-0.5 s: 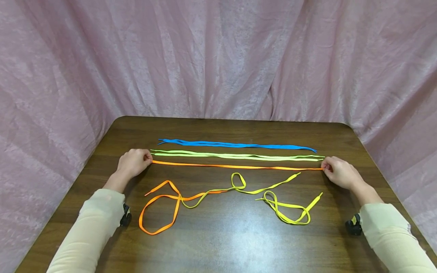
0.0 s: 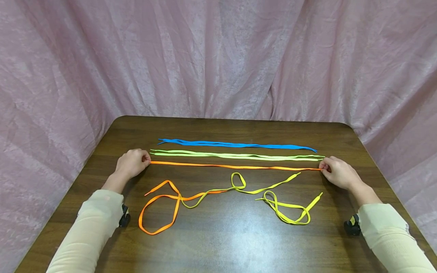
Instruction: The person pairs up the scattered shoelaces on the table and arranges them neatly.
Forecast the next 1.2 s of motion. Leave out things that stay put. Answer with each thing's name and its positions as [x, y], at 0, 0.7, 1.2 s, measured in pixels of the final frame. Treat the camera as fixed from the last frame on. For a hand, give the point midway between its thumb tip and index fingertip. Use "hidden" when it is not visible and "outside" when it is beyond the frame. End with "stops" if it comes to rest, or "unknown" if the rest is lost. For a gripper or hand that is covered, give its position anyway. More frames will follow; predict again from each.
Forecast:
right hand: [319, 170] [315, 170] [301, 162]

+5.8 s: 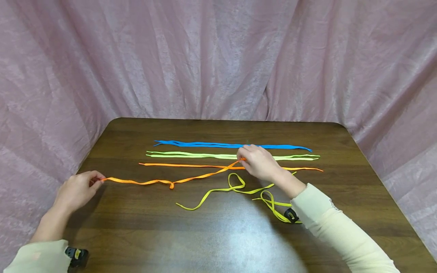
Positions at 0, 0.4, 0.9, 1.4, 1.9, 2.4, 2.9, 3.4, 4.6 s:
orange shoelace: [172, 184] [183, 174] [192, 171] [206, 170] [219, 167] [226, 167] stops
left hand: [103, 181] [100, 182] [104, 182] [116, 176] [130, 169] [138, 164] stops
right hand: [238, 160] [256, 159] [273, 160] [292, 162] [304, 164] [308, 168] stops

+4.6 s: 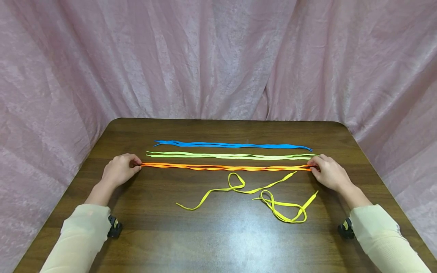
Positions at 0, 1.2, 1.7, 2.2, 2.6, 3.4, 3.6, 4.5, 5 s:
yellow shoelace: [236, 187] [236, 187] [236, 187] [236, 187] [237, 187] [236, 187] [235, 186] [229, 181] [229, 179]
left hand: [140, 166] [168, 181] [178, 190] [191, 201] [193, 208] [186, 197] [179, 191] [148, 180] [145, 177]
right hand: [307, 168] [282, 179] [282, 179] [284, 177] [283, 176] [285, 174] [288, 173] [305, 176] [308, 177]

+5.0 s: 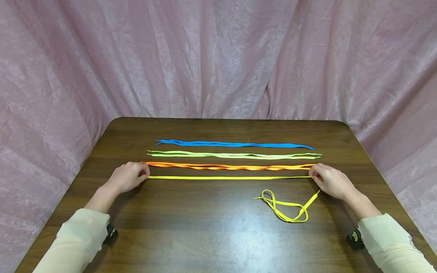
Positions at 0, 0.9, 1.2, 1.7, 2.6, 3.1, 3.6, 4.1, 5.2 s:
left hand: [146, 177] [146, 175] [148, 174] [149, 173] [178, 174] [199, 178] [225, 183] [247, 192] [253, 195]
right hand: [309, 177] [316, 177] [318, 178] [316, 177] [309, 195] [307, 197] [309, 197] [307, 195] [305, 193]

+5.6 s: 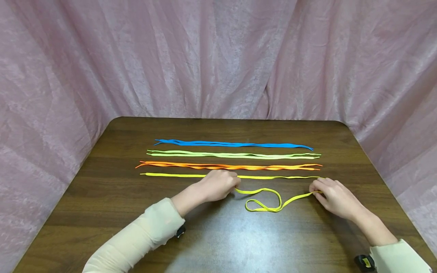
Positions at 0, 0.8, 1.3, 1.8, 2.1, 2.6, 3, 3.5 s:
yellow shoelace: [272, 209] [259, 205] [239, 196] [232, 184] [231, 180] stops
left hand: [232, 188] [179, 183] [153, 182] [143, 179] [141, 176] stops
right hand: [308, 191] [313, 189] [318, 189] [317, 185] [315, 181] stops

